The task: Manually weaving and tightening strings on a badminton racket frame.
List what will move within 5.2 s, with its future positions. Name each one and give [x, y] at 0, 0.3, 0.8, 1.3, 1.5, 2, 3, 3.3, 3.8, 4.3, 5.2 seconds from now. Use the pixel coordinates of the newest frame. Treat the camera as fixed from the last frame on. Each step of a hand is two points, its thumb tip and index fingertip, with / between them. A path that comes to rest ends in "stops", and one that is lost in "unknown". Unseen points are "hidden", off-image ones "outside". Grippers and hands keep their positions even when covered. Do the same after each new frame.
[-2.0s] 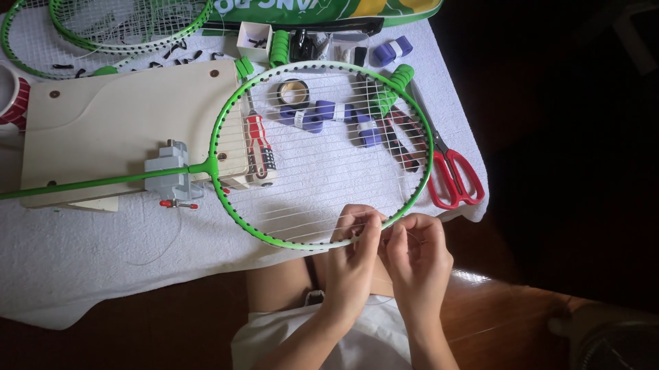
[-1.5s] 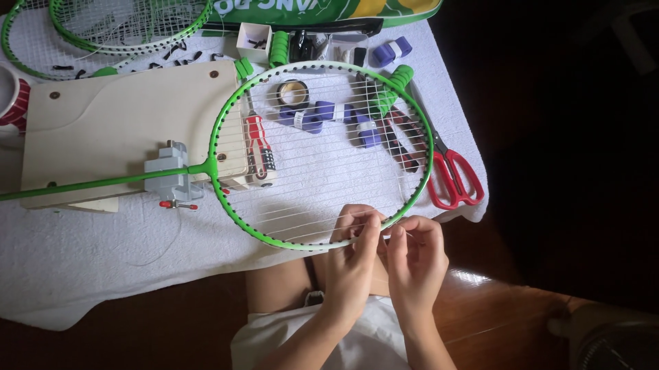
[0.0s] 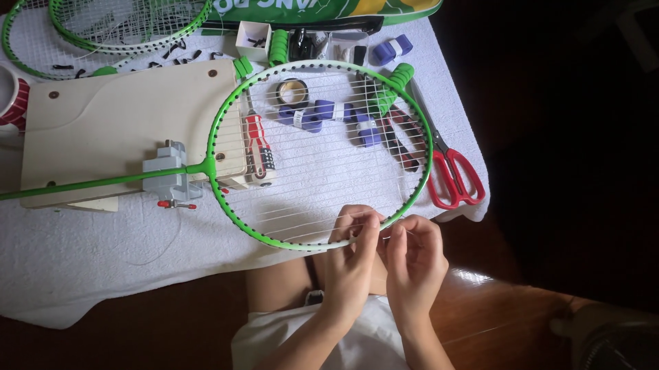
white racket string: [392, 228] [391, 227] [392, 229] [392, 226] [395, 226] [391, 225] [391, 228] [394, 227] [392, 229] [399, 228] [414, 237]
left hand: [373, 221]/[378, 221] [374, 221]/[378, 220] [372, 220]/[378, 221] [374, 220]/[378, 221] [374, 220]/[379, 220] [373, 220]/[377, 221] [375, 222]/[379, 222] [375, 222]/[380, 221] [374, 222]/[378, 224] [377, 222]/[383, 221] [403, 228]/[398, 225]
right hand: [398, 229]/[398, 225] [397, 230]/[398, 226] [398, 231]/[401, 228] [398, 227]/[401, 225] [398, 230]/[402, 227] [398, 228]/[401, 225] [397, 228]/[402, 226] [398, 233]/[404, 228] [398, 231]/[403, 227] [407, 238]/[412, 235] [434, 242]/[441, 237]

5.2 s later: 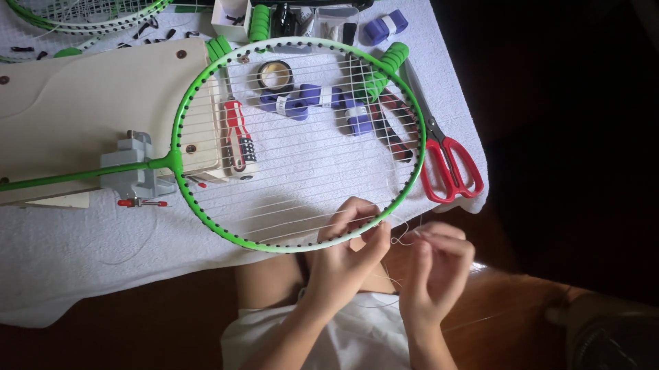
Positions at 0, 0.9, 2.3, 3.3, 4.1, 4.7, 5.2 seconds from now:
white racket string: [401, 237] [393, 242] [394, 212] [391, 231] stops
left hand: [389, 228]/[383, 224] [370, 235]/[380, 242] [379, 232]/[368, 223] [368, 231]/[364, 218] stops
right hand: [422, 242]/[431, 237] [401, 222]/[404, 215] [401, 205]/[399, 207] [395, 235]/[395, 228] [388, 233]/[390, 226] [386, 231]/[386, 221] [389, 232]/[389, 227]

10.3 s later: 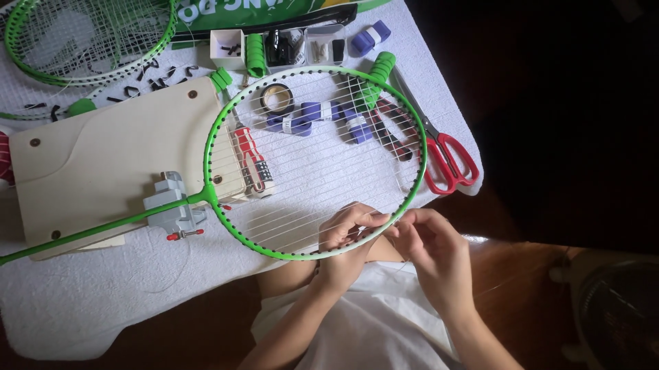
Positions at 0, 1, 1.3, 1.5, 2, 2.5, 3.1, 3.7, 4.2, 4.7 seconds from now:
red-handled scissors: [435, 136] [435, 136] [435, 136] [435, 136] [435, 136] [435, 136] [435, 136] [505, 191] [470, 229] [467, 244]
white racket string: [397, 223] [394, 221] [396, 222] [396, 222] [396, 223] [410, 224] [421, 235] [428, 215] [438, 216] [452, 206]
left hand: [385, 225]/[385, 218] [383, 223]/[381, 218] [387, 224]/[384, 217] [387, 224]/[385, 218] [386, 224]/[384, 217] [381, 227]/[380, 215] [420, 258]/[419, 266] [402, 244]/[410, 218] [388, 235]/[409, 214] [430, 226]/[434, 213]
right hand: [404, 229]/[402, 225] [403, 225]/[401, 221] [402, 225]/[407, 219] [401, 226]/[403, 222] [402, 227]/[399, 221] [433, 239]/[431, 232] [454, 185]/[454, 174] [485, 215]/[480, 218] [471, 267]/[460, 241] [470, 293]/[436, 241]

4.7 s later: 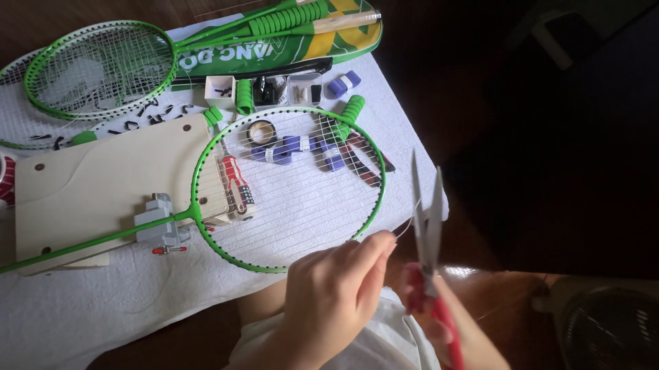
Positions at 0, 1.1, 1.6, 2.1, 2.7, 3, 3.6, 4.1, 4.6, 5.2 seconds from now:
red-handled scissors: [428, 270] [422, 178] [407, 174] stops
white racket string: [403, 232] [391, 229] [392, 270] [389, 282] [387, 264] [378, 253] [372, 254] [367, 251] stops
left hand: [385, 251]/[387, 239] [382, 254]/[387, 248] [414, 315]/[426, 303] [369, 285]/[359, 260] [352, 249]/[356, 241] [353, 251]/[355, 253] [353, 253]/[354, 253] [352, 252]/[352, 255] [352, 253]/[355, 253] [351, 254]/[354, 248]
right hand: [435, 318]/[407, 270] [417, 204]/[437, 188] [430, 318]/[415, 293] [411, 284]/[412, 280] [413, 267]/[410, 265] [390, 262]/[398, 261] [381, 261]/[388, 263] [374, 259]/[380, 255] [371, 254]/[377, 251] [368, 253]/[372, 249]

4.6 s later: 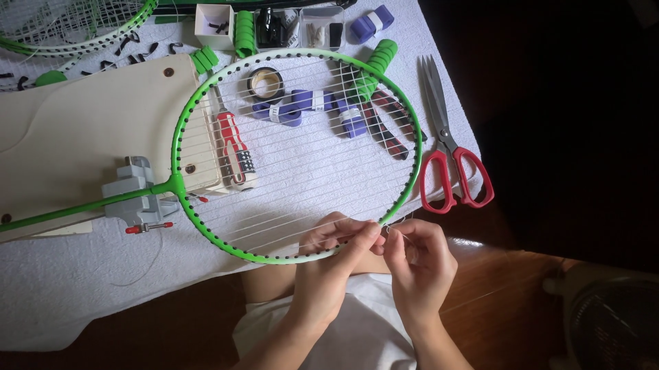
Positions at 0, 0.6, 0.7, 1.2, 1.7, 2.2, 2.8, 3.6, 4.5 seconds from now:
white racket string: [388, 228] [386, 227] [385, 227] [397, 227] [394, 238] [392, 234] [395, 235] [382, 223] [372, 219]
left hand: [373, 232]/[376, 233] [372, 234]/[375, 226] [374, 242]/[370, 217] [379, 235]/[386, 230] [375, 238]/[376, 223] [363, 239]/[371, 222] [362, 227]/[362, 211] stops
right hand: [392, 232]/[400, 229] [390, 231]/[394, 227] [393, 232]/[397, 229] [418, 232]/[428, 228] [395, 228]/[399, 225] [395, 226]/[398, 222] [402, 228]/[409, 221] [394, 225]/[385, 222] [390, 218]/[394, 234]

